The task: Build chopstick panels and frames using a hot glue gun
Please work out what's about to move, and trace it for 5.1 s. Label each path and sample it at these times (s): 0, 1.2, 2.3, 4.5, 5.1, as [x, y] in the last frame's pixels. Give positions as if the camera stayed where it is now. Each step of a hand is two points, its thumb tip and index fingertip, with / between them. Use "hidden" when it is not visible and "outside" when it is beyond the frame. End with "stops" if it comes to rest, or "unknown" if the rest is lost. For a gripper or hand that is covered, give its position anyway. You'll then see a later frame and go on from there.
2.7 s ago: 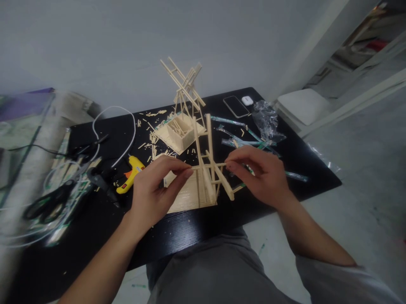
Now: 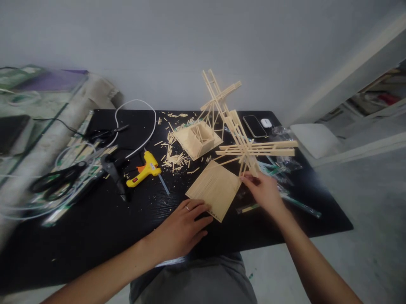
yellow hot glue gun: [146, 169] [150, 162] [155, 162] [143, 159] [144, 159]
chopstick windmill with flat panel base: [240, 164] [247, 148] stops
left hand: [204, 229]/[216, 221] [154, 172]/[148, 162] [161, 165]/[158, 166] [155, 160]/[152, 166] [155, 160]/[152, 165]
right hand: [240, 175]/[239, 176] [186, 203]/[184, 203] [197, 170]/[192, 165] [184, 149]/[180, 150] [183, 140]/[182, 142]

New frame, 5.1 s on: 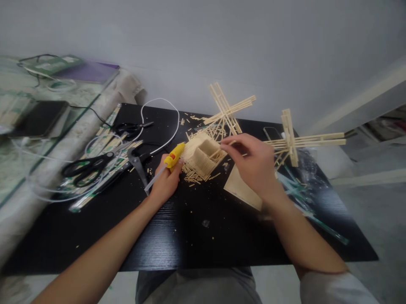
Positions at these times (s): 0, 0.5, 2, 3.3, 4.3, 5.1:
pair of cut chopstick pieces: [227, 145] [234, 204] [210, 207] stops
small bunch of cut chopstick pieces: hidden hidden hidden hidden [227, 195] [219, 212]
right hand: [222, 144]/[220, 146] [228, 190]/[230, 182] [221, 170]/[217, 166] [218, 158]/[212, 163] [239, 197]/[233, 195] [220, 219]/[218, 211]

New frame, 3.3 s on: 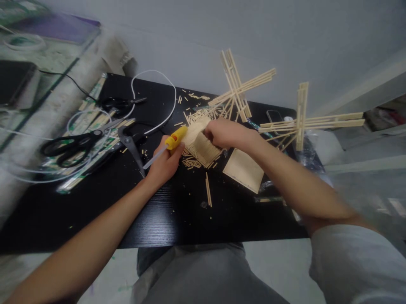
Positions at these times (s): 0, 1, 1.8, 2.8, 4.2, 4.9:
yellow hot glue gun: [175, 139] [174, 139] [174, 139] [176, 139] [183, 145] [184, 145]
small bunch of cut chopstick pieces: hidden [226, 177] [217, 194] stops
left hand: [182, 144]/[177, 148] [182, 143]/[177, 146] [182, 142]/[177, 147] [185, 145]/[178, 148] [191, 154]/[184, 150] [191, 154]/[184, 150]
right hand: [218, 141]/[211, 146] [239, 180]/[233, 178] [218, 201]/[216, 193] [203, 140]/[204, 142] [202, 144]/[198, 143] [195, 134]/[201, 136]

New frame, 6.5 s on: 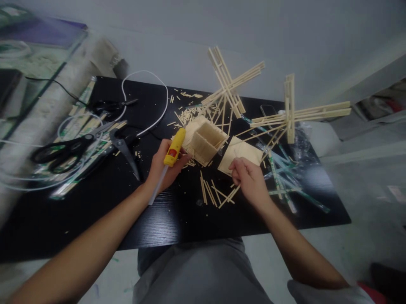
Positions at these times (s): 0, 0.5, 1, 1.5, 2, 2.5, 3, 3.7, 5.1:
bunch of cut chopstick pieces: [231, 194] [224, 199] [222, 194] [229, 195] [228, 194] [224, 194] [224, 191] [221, 187] [215, 186]
right hand: [234, 156]/[230, 170] [222, 168]/[220, 174] [217, 186]/[215, 180] [233, 221]/[236, 189] [235, 200]/[226, 190] [220, 211]/[225, 186] [221, 202]/[225, 184] [222, 194]/[216, 181] [215, 218]/[211, 204]

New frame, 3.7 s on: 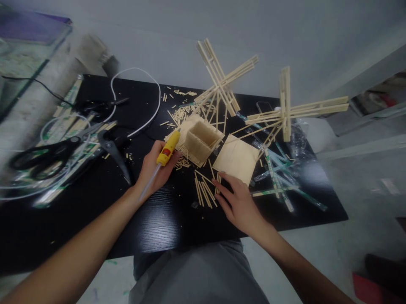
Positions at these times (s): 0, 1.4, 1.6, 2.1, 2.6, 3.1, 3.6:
yellow hot glue gun: [168, 149] [168, 150] [171, 155] [168, 157] [166, 151] [170, 152] [171, 153]
bunch of cut chopstick pieces: [217, 187] [211, 187] [209, 187] [209, 191] stops
right hand: [218, 195]/[211, 182] [211, 220]/[206, 206] [210, 214]/[204, 207] [219, 170]/[210, 165] [182, 150]/[196, 145] [190, 152]/[194, 142] [195, 152]/[192, 149]

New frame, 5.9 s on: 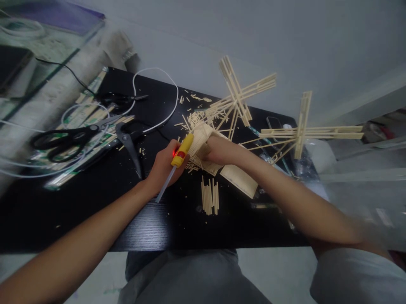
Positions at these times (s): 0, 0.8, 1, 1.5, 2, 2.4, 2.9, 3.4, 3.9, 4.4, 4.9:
yellow hot glue gun: [182, 151] [182, 150] [182, 150] [181, 151] [167, 141] stops
few cut chopstick pieces: hidden hidden hidden hidden [220, 129] [248, 143] [229, 206] [222, 202] [225, 198] stops
left hand: [187, 155]/[180, 154] [187, 155]/[181, 154] [187, 155]/[180, 154] [187, 155]/[180, 154] [181, 144]/[173, 146] stops
right hand: [205, 157]/[200, 151] [202, 153]/[207, 146] [203, 157]/[206, 151] [200, 147]/[212, 151] [221, 125]/[225, 138] [257, 124]/[247, 142] [218, 173]/[223, 184] [218, 183]/[217, 183] [226, 199]/[226, 191] [221, 216]/[216, 203] [206, 153]/[217, 144]

